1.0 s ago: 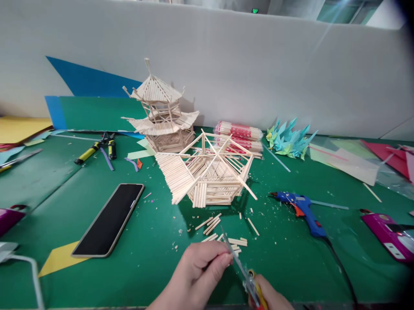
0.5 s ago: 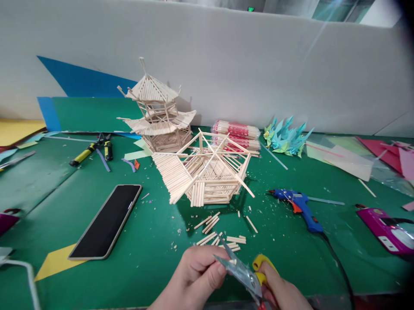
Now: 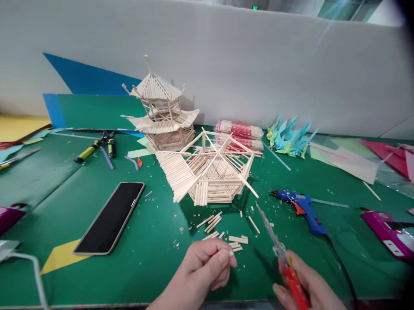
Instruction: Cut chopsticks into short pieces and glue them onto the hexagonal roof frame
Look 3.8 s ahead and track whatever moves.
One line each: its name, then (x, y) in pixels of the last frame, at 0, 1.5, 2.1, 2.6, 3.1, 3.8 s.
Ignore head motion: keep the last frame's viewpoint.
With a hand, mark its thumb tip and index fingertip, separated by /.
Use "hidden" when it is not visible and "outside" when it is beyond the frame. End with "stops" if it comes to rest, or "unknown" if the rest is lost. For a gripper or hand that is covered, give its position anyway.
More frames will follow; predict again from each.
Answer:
scissors with red and yellow handles: (283, 256) (275, 229) stops
short wooden chopstick piece: (231, 253) (183, 214) (188, 199) (190, 196) (192, 196) (194, 194)
left hand: (230, 253)/(238, 274) (184, 221)/(184, 233) (191, 202)/(190, 214) (191, 201)/(190, 211) (191, 202)/(189, 210) (192, 198)/(187, 212)
right hand: (276, 280)/(270, 258) (213, 204)/(213, 196) (204, 198)/(201, 199) (204, 198)/(198, 195) (203, 198)/(199, 200) (204, 198)/(200, 200)

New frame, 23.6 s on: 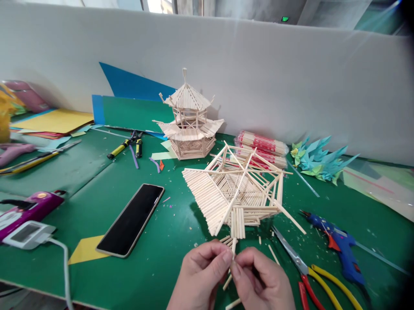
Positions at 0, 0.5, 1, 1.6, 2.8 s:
short wooden chopstick piece: (234, 247) (229, 229) (231, 225) stops
left hand: (232, 251)/(230, 260) (234, 234)/(229, 241) (236, 230)/(231, 237) (237, 225)/(232, 228) (235, 237)/(229, 242)

